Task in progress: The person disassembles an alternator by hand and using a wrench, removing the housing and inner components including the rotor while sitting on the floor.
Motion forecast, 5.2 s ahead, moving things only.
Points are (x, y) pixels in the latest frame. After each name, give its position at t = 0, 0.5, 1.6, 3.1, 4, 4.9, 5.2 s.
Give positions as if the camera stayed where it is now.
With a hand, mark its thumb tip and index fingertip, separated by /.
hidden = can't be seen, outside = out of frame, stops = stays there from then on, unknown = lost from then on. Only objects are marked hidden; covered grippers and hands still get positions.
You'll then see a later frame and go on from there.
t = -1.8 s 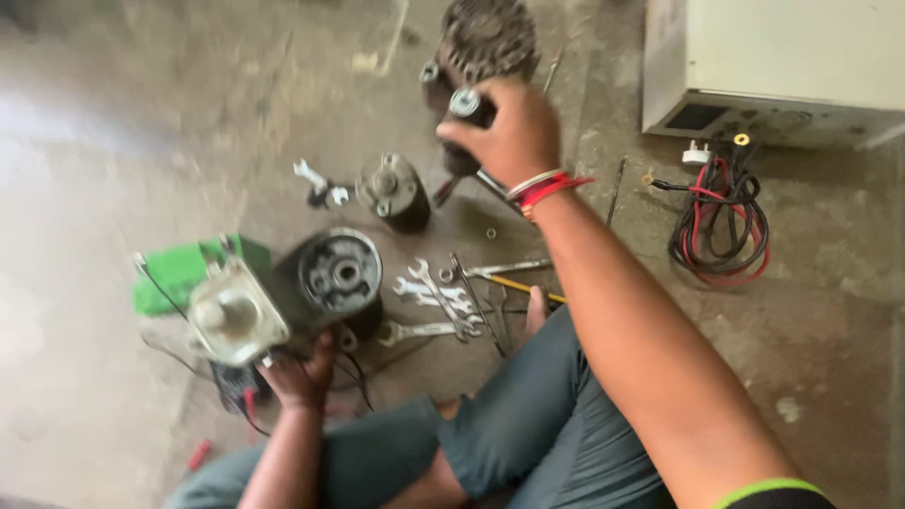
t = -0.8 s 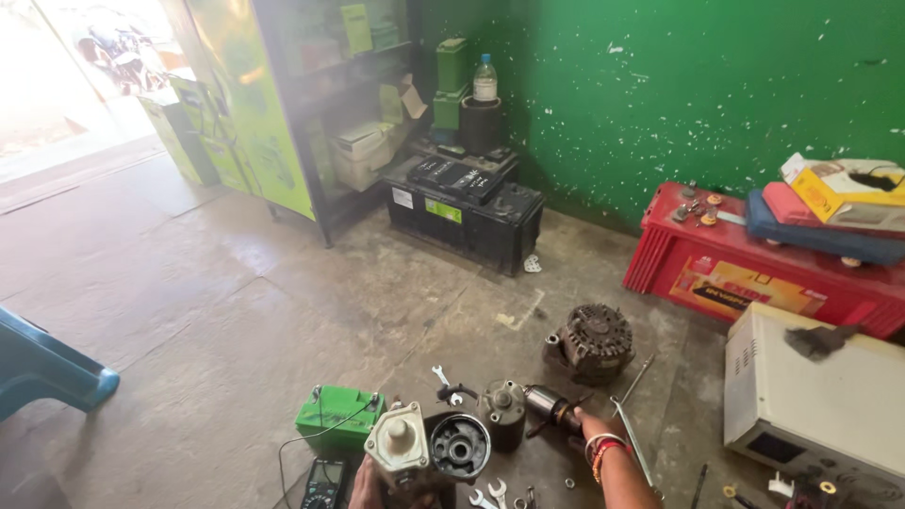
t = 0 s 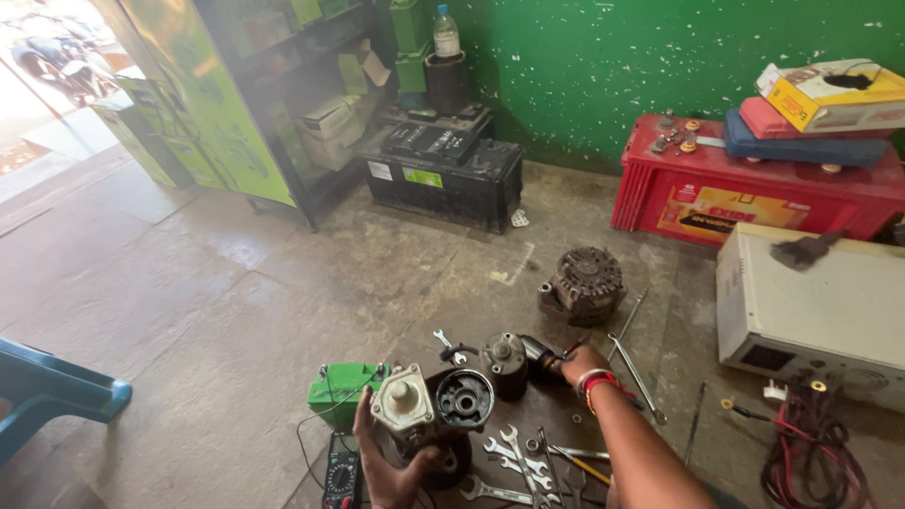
motor housing with silver end cover: (427, 407) (424, 409) (416, 412) (407, 409) (407, 401) (407, 406) (399, 411)
small silver combination wrench: hidden hidden hidden hidden (456, 452) (443, 395) (416, 401)
left hand: (438, 450)/(365, 391) (434, 425)/(381, 386) (417, 426)/(365, 382) (425, 450)/(391, 371) (413, 450)/(385, 360) (416, 440)/(393, 376) (421, 438)/(388, 373)
right hand: (555, 363)/(567, 362) (579, 456)/(588, 440) (534, 420)/(540, 411) (521, 480)/(530, 465) (461, 437)/(459, 434) (435, 375)/(462, 383) (372, 336)/(385, 346)

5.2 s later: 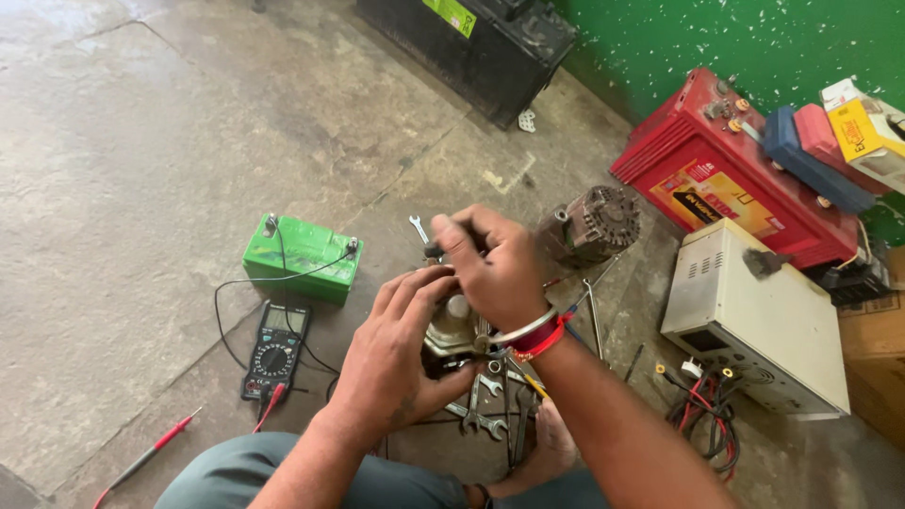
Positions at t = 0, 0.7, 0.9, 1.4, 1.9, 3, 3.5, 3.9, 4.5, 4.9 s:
motor housing with silver end cover: (455, 331) (471, 316) (473, 317) (442, 324) (469, 319) (471, 327) (476, 332) stops
small silver combination wrench: (479, 325) (512, 387) (513, 374) (461, 284) (513, 365) (538, 354) (560, 355) (581, 355) stops
small cover bolt: (479, 346) (484, 350) (481, 348) (478, 346) (476, 344) (502, 338) (502, 341) hidden hidden hidden
left hand: (475, 369)/(453, 280) (470, 369)/(483, 335) (471, 369)/(484, 333) (456, 371)/(430, 254) (458, 370)/(483, 314) (482, 359)/(482, 339) (494, 346)/(467, 323) (489, 348)/(486, 309) (466, 347)/(460, 315) (478, 357)/(468, 320)
right hand: (444, 226)/(446, 243) (501, 387)/(496, 377) (509, 379)/(496, 378) (461, 310)/(467, 301) (526, 370)/(510, 365) (536, 335)/(515, 337) (565, 332)/(542, 332) (588, 329)/(565, 327) stops

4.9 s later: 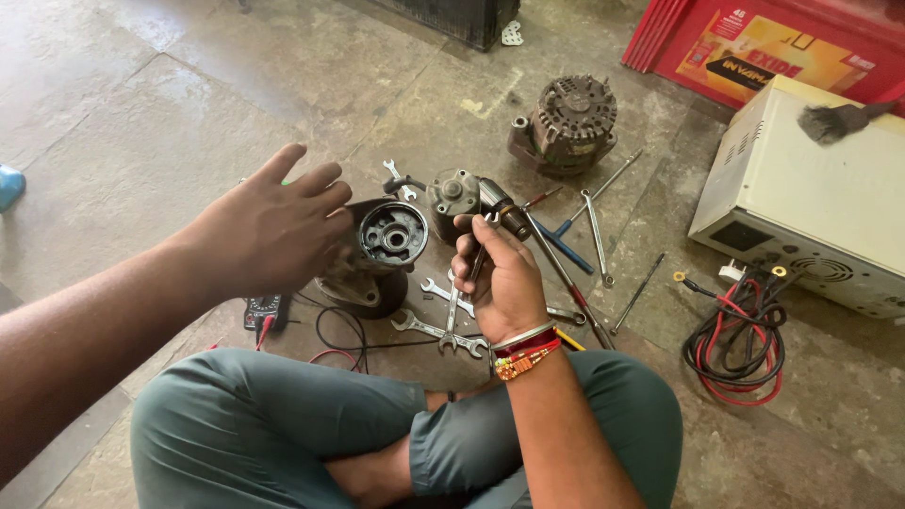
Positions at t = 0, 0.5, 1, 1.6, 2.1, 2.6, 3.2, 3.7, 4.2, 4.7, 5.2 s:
motor housing with silver end cover: (371, 247) (368, 247) (367, 248) (365, 247) (328, 226) (328, 226) (328, 226) (328, 226) (328, 226) (327, 222) (318, 220)
small silver combination wrench: (481, 249) (480, 247) (479, 247) (476, 250) (464, 243) (447, 262) (608, 238) (739, 168) (852, 177) (467, 178) (392, 181)
small cover bolt: hidden hidden hidden hidden (411, 230) (385, 237) hidden hidden hidden (624, 170) (624, 170)
left hand: (338, 259)/(334, 228) (332, 260)/(334, 225) (333, 256)/(316, 236) (325, 254)/(326, 239) (393, 261)/(402, 233) (401, 275)/(417, 263) (219, 222)/(214, 205) (243, 221)/(246, 208) unknown
right hand: (482, 220)/(461, 225) (481, 219)/(460, 225) (480, 221)/(458, 225) (475, 222)/(454, 229) (437, 241)/(425, 232) (413, 271)/(417, 257) (597, 250)/(609, 247) (718, 168)/(729, 173) (816, 177)/(829, 181) (498, 160)/(485, 166) (418, 172)/(407, 175)

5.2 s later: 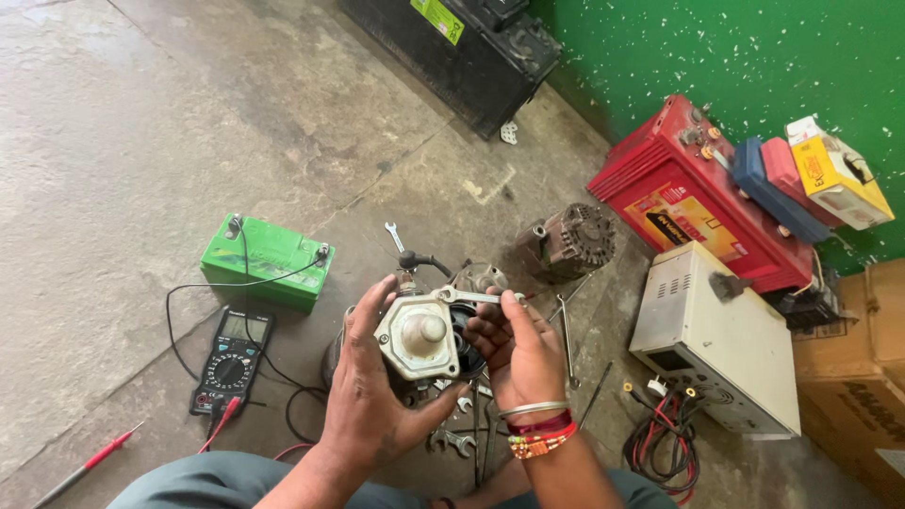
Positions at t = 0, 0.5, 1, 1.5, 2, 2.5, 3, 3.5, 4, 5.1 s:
motor housing with silver end cover: (427, 339) (432, 345) (407, 357) (428, 347) (432, 345) (431, 348) (435, 349) (428, 348) (433, 349) (414, 351)
small silver combination wrench: (478, 297) (463, 270) (416, 335) (468, 287) (499, 341) (486, 304) (450, 260) (476, 340) (472, 289) (445, 316)
small cover bolt: (447, 294) (444, 298) (446, 300) (447, 302) (442, 304) (458, 305) (449, 305) (445, 307) (455, 300) (443, 314)
left hand: (458, 387)/(379, 283) (441, 394)/(402, 302) (447, 393)/(346, 289) (445, 399)/(360, 288) (446, 395)/(359, 283) (450, 397)/(369, 288) (448, 398)/(387, 298) stops
right hand: (514, 298)/(496, 295) (474, 244)/(461, 255) (411, 338)/(392, 314) (483, 267)/(471, 246) (489, 337)/(469, 317) (517, 299)/(497, 287) (432, 244)/(425, 225) (476, 368)/(476, 352) (496, 269)/(482, 252) (428, 316)/(417, 297)

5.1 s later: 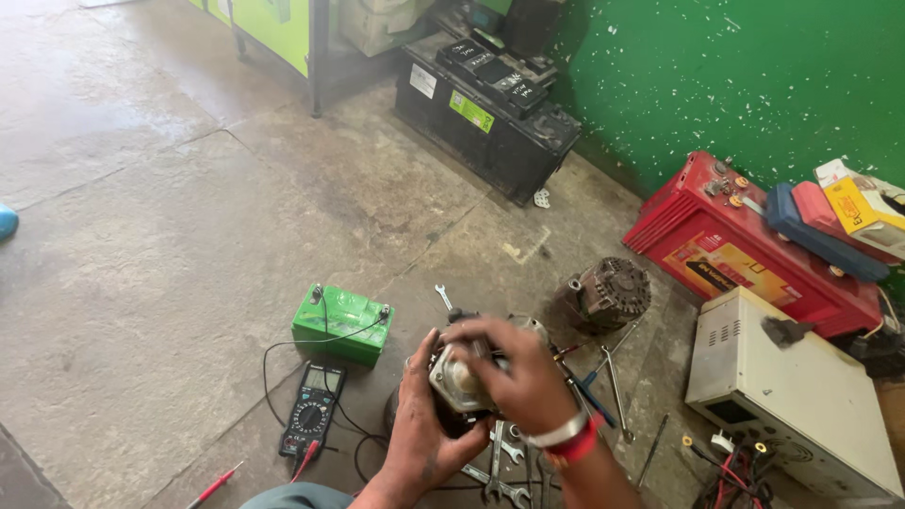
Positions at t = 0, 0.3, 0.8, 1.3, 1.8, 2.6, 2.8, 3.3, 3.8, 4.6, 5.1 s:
motor housing with silver end cover: (458, 382) (465, 388) (479, 389) (469, 386) (456, 383) (445, 382) (468, 385) (476, 376) (479, 365) (481, 373) (435, 385)
small silver combination wrench: (482, 348) (565, 361) (534, 366) (527, 374) (519, 371) (507, 367) (528, 375) hidden hidden (588, 319) (765, 417)
small cover bolt: (482, 349) (478, 352) (487, 356) (483, 372) (482, 373) (470, 359) (495, 365) (487, 349) (484, 341) (552, 325) (756, 404)
left hand: (487, 423)/(430, 332) (480, 432)/(424, 343) (455, 385)/(445, 352) (461, 374)/(448, 353) (446, 356)/(459, 346) (434, 379)/(430, 354) (454, 380)/(449, 353) (449, 372)/(445, 340) (479, 385)/(444, 328) (490, 405)/(444, 326) (428, 393)/(401, 341)
right hand: (468, 348)/(459, 333) (543, 349)/(531, 336) (491, 358)/(497, 352) (486, 363)/(492, 349) (471, 368)/(478, 345) (470, 368)/(481, 360) (489, 368)/(485, 355) (492, 351)/(491, 331) (488, 343)/(488, 328) (550, 319)/(544, 313) (753, 393)/(751, 390)

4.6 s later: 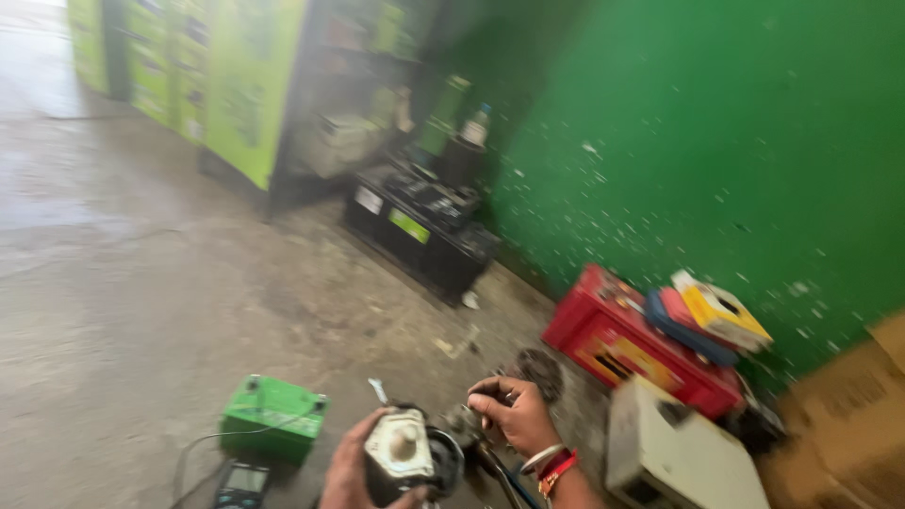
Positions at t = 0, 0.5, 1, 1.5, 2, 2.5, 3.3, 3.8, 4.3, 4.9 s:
motor housing with silver end cover: (410, 451) (368, 478) (375, 487) (412, 477) (404, 476) (416, 475) (406, 476) (399, 481) (406, 475) (402, 473)
small silver combination wrench: (503, 396) (674, 490) outside (557, 508) (432, 487) (416, 490) (425, 459) (417, 451) (421, 457) (412, 431)
small cover bolt: (471, 400) (663, 478) (710, 491) (710, 491) (710, 491) (710, 491) hidden hidden hidden hidden
left hand: (418, 484)/(377, 407) (361, 487)/(336, 433) (360, 503)/(318, 442) outside/(377, 433) outside/(387, 434) outside/(390, 431) outside/(387, 431) outside/(386, 429) outside/(389, 429) outside/(373, 425)
right hand: (471, 397)/(467, 393) (661, 468)/(659, 466) (717, 501)/(719, 501) (545, 506)/(521, 497) (450, 492)/(445, 472) (440, 504)/outside (435, 447)/(438, 456) (427, 429)/(428, 427) (438, 442)/(431, 438) (415, 417)/(399, 398)

